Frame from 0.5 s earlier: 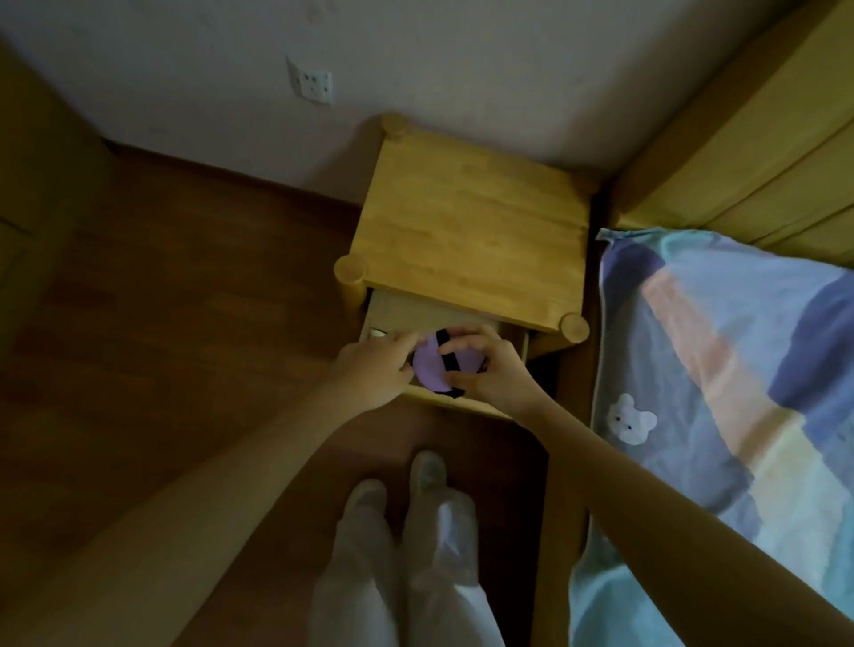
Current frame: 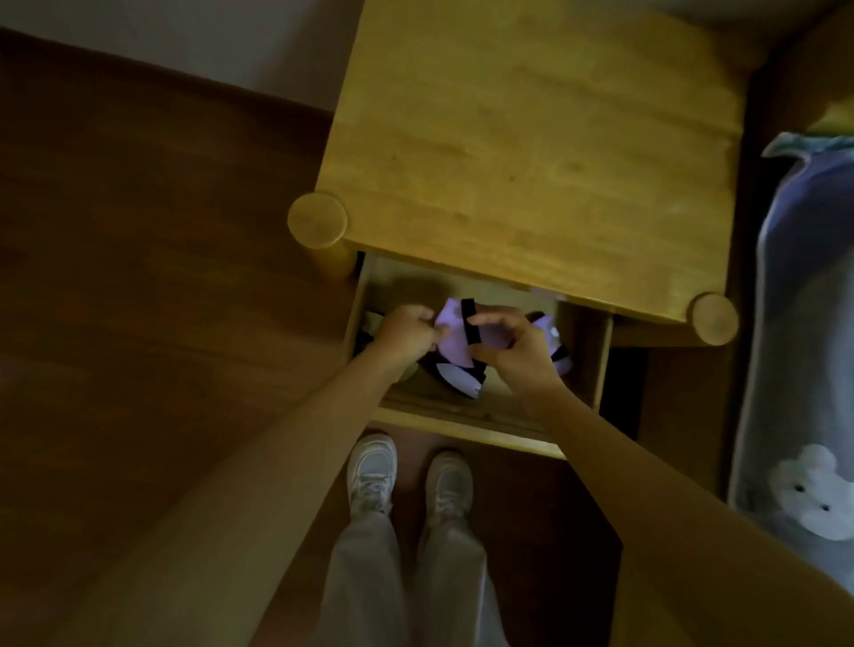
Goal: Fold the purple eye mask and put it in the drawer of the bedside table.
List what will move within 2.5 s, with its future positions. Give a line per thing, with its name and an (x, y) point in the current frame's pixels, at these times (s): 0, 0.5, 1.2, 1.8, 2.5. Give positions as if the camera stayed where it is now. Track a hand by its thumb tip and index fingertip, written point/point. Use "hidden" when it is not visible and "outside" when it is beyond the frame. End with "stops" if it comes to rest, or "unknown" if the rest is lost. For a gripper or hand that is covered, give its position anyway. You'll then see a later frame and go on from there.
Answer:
purple eye mask with black strap: (466, 332) (473, 294) (487, 299) (494, 295) hidden
wooden bedside table drawer: (476, 367) (476, 367) (476, 367) (485, 371) (496, 334)
left hand: (447, 329)/(441, 327) (455, 309)/(453, 275) (472, 323)/(473, 282) (485, 437)/(485, 334) (484, 367)/(500, 259)
right hand: (469, 351)/(469, 326) (460, 326)/(473, 290) (484, 337)/(485, 305) (485, 434)/(509, 353) (515, 384)/(542, 285)

